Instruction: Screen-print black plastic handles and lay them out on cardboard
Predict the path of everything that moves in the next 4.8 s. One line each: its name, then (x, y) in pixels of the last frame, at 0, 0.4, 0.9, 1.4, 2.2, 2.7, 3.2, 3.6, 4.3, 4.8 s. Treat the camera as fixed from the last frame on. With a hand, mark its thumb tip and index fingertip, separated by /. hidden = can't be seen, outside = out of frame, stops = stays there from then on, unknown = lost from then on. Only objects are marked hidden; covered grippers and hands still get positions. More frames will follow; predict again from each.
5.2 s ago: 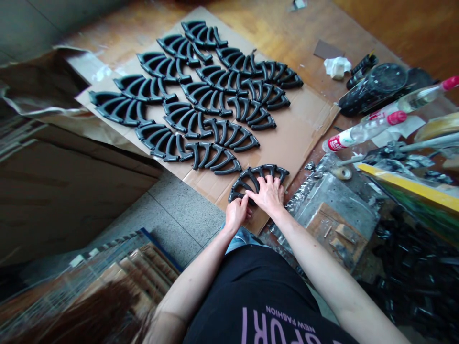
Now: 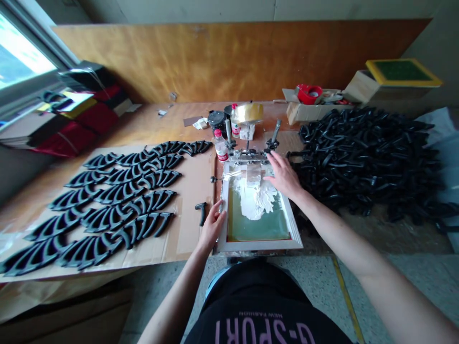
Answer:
screen-printing frame with yellow edge: (258, 205) (256, 204) (254, 202) (254, 202) (268, 171) (276, 147) (276, 147) (274, 163) (254, 203) (255, 203)
ink-covered squeegee: (253, 174) (258, 184) (250, 188) (256, 202) (251, 150) (251, 150) (251, 150) (251, 150) (249, 200) (252, 195)
black plastic handle: hidden hidden hidden hidden (259, 204) (231, 213) (193, 213) stops
black plastic handle: hidden hidden hidden hidden hidden hidden (284, 195) (257, 205) hidden hidden
left hand: (226, 212)/(222, 203) (226, 213)/(223, 205) (227, 213)/(223, 206) (226, 214)/(223, 207) (201, 166)/(216, 165) (231, 212)/(238, 221) (203, 207)/(199, 214) (201, 164)/(219, 164) (227, 212)/(223, 204) (227, 211)/(222, 203)
right hand: (269, 176)/(268, 160) (260, 187)/(262, 184) (251, 191)/(252, 190) (261, 208)/(259, 211) (281, 177)/(283, 178) (259, 208)/(261, 210) (284, 200)/(281, 193) (261, 205)/(257, 202) (261, 205)/(257, 208) (255, 201)/(250, 197)

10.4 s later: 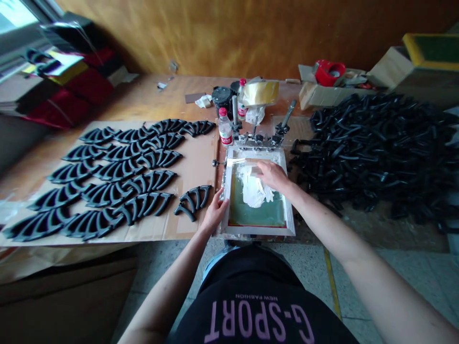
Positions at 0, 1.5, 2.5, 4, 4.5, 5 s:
screen-printing frame with yellow edge: (258, 190) (291, 129) (291, 129) (258, 191) (301, 130) (269, 133)
ink-covered squeegee: (256, 172) hidden hidden (260, 157) hidden hidden
black plastic handle: hidden (247, 194) hidden (179, 217) stops
black plastic handle: hidden hidden (258, 192) hidden (259, 190) (187, 218)
left hand: (229, 200)/(223, 191) (246, 196)/(251, 200) (192, 142)/(207, 140) (219, 192)/(222, 187) (204, 140)/(218, 137) (195, 212)/(203, 214)
right hand: (258, 175)/(257, 170) (252, 199)/(254, 200) (259, 194)/(252, 192) (265, 158)/(264, 144) (268, 192)/(273, 192) (204, 209)/(205, 209)

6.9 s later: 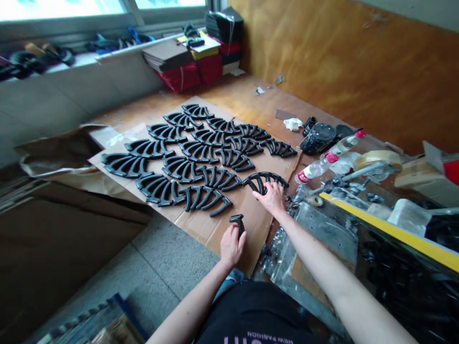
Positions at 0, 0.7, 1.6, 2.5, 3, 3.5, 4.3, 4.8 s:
screen-printing frame with yellow edge: (394, 229) (394, 229) (394, 229) (457, 261) (359, 289) (334, 271) outside outside
ink-covered squeegee: (409, 216) (409, 216) (409, 216) (409, 216) (409, 216) (376, 310) outside outside
black plastic handle: (282, 184) (286, 167) stops
black plastic handle: (273, 182) (279, 165) stops
black plastic handle: (265, 181) (273, 162) stops
black plastic handle: (258, 183) (274, 155) hidden hidden (322, 198) stops
black plastic handle: (250, 184) (268, 158) hidden hidden (327, 207) stops
black plastic handle: (238, 224) (252, 217) (281, 250) stops
black plastic handle: hidden hidden (444, 329) (366, 298) hidden hidden (417, 342) (334, 293)
right hand: (255, 193)/(264, 187) (262, 176)/(267, 169) (427, 321)/(415, 298) (328, 268)/(322, 253) (399, 276)/(399, 261) (351, 294)/(339, 290) (418, 264)/(407, 262) (335, 288)/(330, 287)

